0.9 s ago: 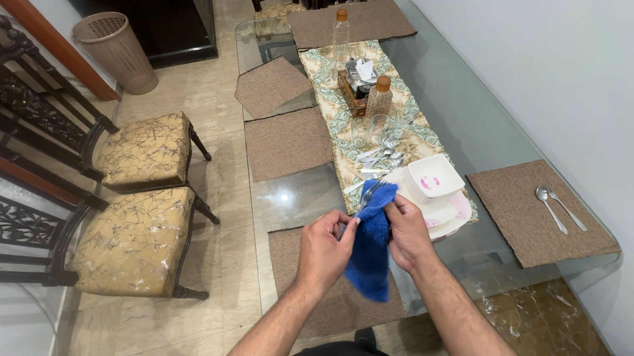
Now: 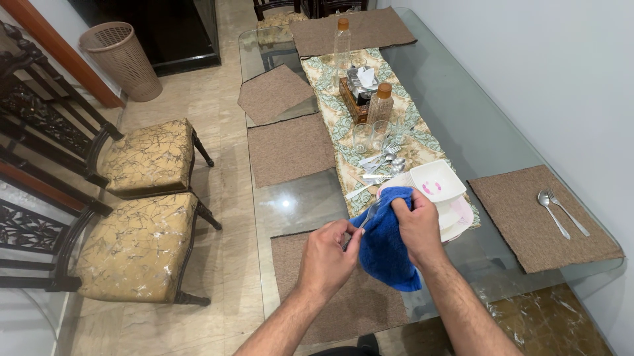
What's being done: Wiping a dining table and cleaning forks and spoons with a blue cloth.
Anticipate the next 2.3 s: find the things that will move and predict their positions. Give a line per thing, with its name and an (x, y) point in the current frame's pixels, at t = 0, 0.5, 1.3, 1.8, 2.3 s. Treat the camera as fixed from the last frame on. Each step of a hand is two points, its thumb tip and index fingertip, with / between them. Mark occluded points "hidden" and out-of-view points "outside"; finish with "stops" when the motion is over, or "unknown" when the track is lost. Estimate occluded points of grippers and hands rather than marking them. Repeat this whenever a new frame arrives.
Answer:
blue cloth: (386, 240) (380, 235) (379, 235) (387, 228) (363, 255)
metal fork: (366, 220) (364, 210) (360, 222) (356, 208) (368, 215)
left hand: (360, 232)/(353, 236) (356, 227)/(352, 233) (356, 233)/(349, 235) (347, 230)/(343, 235) (357, 232)/(350, 234)
right hand: (394, 196)/(389, 193) (393, 195)/(382, 194) (382, 201)/(377, 199) (406, 187)/(394, 187) (375, 207)/(368, 205)

